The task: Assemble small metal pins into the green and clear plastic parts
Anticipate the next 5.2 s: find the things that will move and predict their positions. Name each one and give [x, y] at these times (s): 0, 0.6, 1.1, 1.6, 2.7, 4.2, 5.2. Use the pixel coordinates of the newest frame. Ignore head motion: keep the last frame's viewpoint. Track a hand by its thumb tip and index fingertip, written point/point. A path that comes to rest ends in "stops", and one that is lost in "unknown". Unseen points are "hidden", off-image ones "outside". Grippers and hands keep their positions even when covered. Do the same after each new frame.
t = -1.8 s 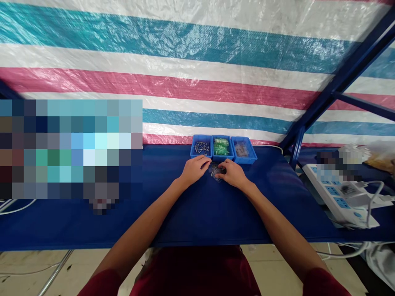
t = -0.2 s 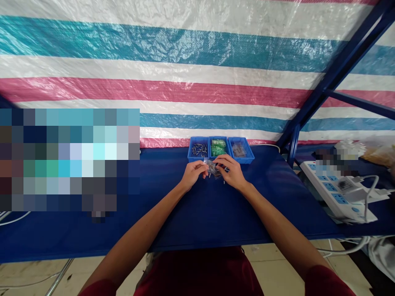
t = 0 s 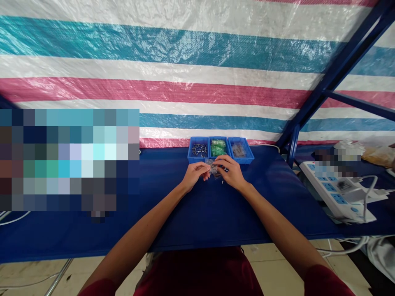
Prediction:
right hand: [218, 166]/[212, 166] [214, 167]/[212, 169] [214, 168]/[213, 170] [217, 168]/[218, 170] [216, 164]/[214, 162] [230, 154]/[233, 149] [218, 162]/[217, 163]

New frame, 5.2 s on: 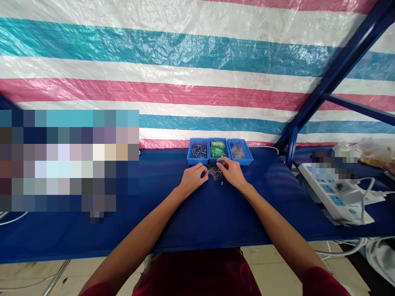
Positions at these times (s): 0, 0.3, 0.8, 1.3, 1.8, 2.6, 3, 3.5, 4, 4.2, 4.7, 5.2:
left hand: [206, 172]/[206, 173] [208, 172]/[208, 174] [208, 171]/[209, 172] [209, 169]/[208, 169] [205, 166]/[206, 166] [206, 167]/[206, 166] [206, 168]/[206, 164] [206, 168]/[207, 166] [203, 165]/[204, 164] [203, 166]/[203, 165] [205, 166]/[204, 166] [208, 169]/[208, 166]

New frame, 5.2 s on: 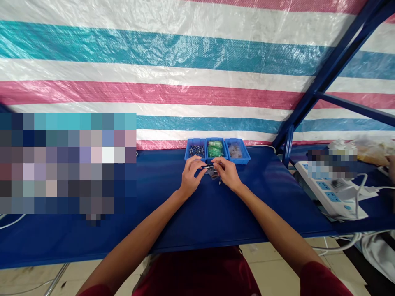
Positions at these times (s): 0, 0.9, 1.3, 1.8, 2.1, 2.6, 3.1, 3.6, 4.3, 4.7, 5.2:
left hand: [205, 169]/[205, 166] [204, 167]/[205, 166] [203, 167]/[204, 165] [204, 167]/[205, 167] [205, 168]/[206, 167] [203, 167]/[205, 167] [206, 169]/[206, 168] [207, 170]/[206, 174] [205, 169]/[201, 181] [207, 170]/[206, 170] [203, 168]/[202, 175]
right hand: [214, 164]/[211, 163] [211, 166]/[209, 165] [210, 167]/[208, 169] [211, 165]/[212, 172] [212, 164]/[212, 172] [210, 167]/[209, 169] [213, 164]/[215, 174] [211, 165]/[217, 178] [209, 168]/[214, 175] [213, 164]/[217, 175] [211, 167]/[211, 172]

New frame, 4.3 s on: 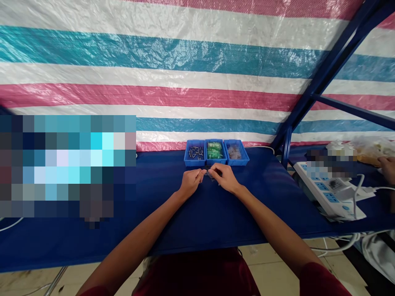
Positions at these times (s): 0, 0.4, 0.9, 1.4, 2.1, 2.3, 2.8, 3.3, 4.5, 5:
thin metal pin with dark body: hidden hidden hidden hidden hidden hidden [214, 182] [212, 179] [209, 169] [208, 166]
left hand: [205, 170]/[201, 183] [206, 172]/[206, 172] [202, 169]/[201, 176] [197, 158]/[194, 153] [206, 174]/[208, 175] [206, 174]/[207, 174] [205, 174]/[208, 175] [206, 173]/[208, 173] [205, 168]/[205, 172] [205, 168]/[204, 168]
right hand: [209, 170]/[213, 177] [212, 165]/[217, 176] [210, 168]/[211, 173] [216, 164]/[214, 168] [219, 185]/[216, 184] [220, 182]/[215, 184] [217, 182]/[214, 183] [214, 178]/[212, 178] [212, 168]/[211, 170] [213, 166]/[210, 167]

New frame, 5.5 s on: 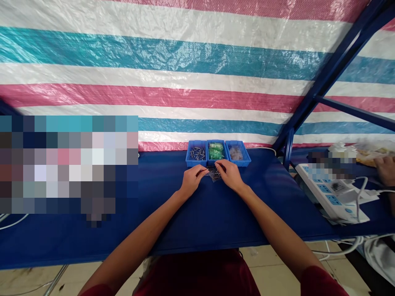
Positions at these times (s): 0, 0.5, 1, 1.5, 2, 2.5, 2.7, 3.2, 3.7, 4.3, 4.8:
left hand: [208, 170]/[207, 173] [204, 168]/[207, 164] [204, 168]/[207, 165] [206, 168]/[207, 168] [204, 167]/[203, 176] [204, 167]/[206, 167] [204, 167]/[207, 166] [207, 169]/[206, 166] [207, 169]/[207, 170] [207, 170]/[208, 169] [207, 170]/[211, 169]
right hand: [217, 165]/[214, 166] [212, 170]/[210, 169] [210, 172]/[209, 172] [213, 169]/[211, 172] [211, 171]/[209, 173] [211, 170]/[209, 173] [214, 167]/[211, 171] [209, 173]/[207, 174] [212, 168]/[212, 174] [212, 169]/[210, 174] [216, 165]/[214, 170]

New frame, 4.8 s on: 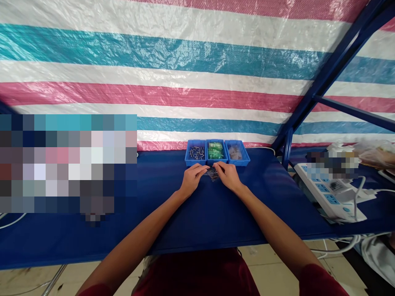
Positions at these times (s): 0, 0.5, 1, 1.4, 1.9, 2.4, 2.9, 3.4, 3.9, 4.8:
thin metal pin with dark body: [210, 168] [209, 166] [206, 172] [208, 168] [194, 151] hidden hidden hidden hidden hidden
left hand: [206, 169]/[210, 168] [203, 167]/[207, 165] [204, 168]/[205, 164] [205, 168]/[205, 171] [193, 150]/[192, 161] [204, 160]/[205, 162] [216, 182]/[215, 175] [213, 179]/[214, 176] [209, 174]/[211, 173] [206, 168]/[205, 166]
right hand: [215, 165]/[213, 170] [214, 165]/[212, 169] [208, 173]/[207, 174] [213, 167]/[213, 174] [214, 166]/[219, 176] [214, 170]/[216, 174] [219, 170]/[219, 172] [218, 172]/[219, 174] [217, 172]/[218, 173] [212, 169]/[211, 172]

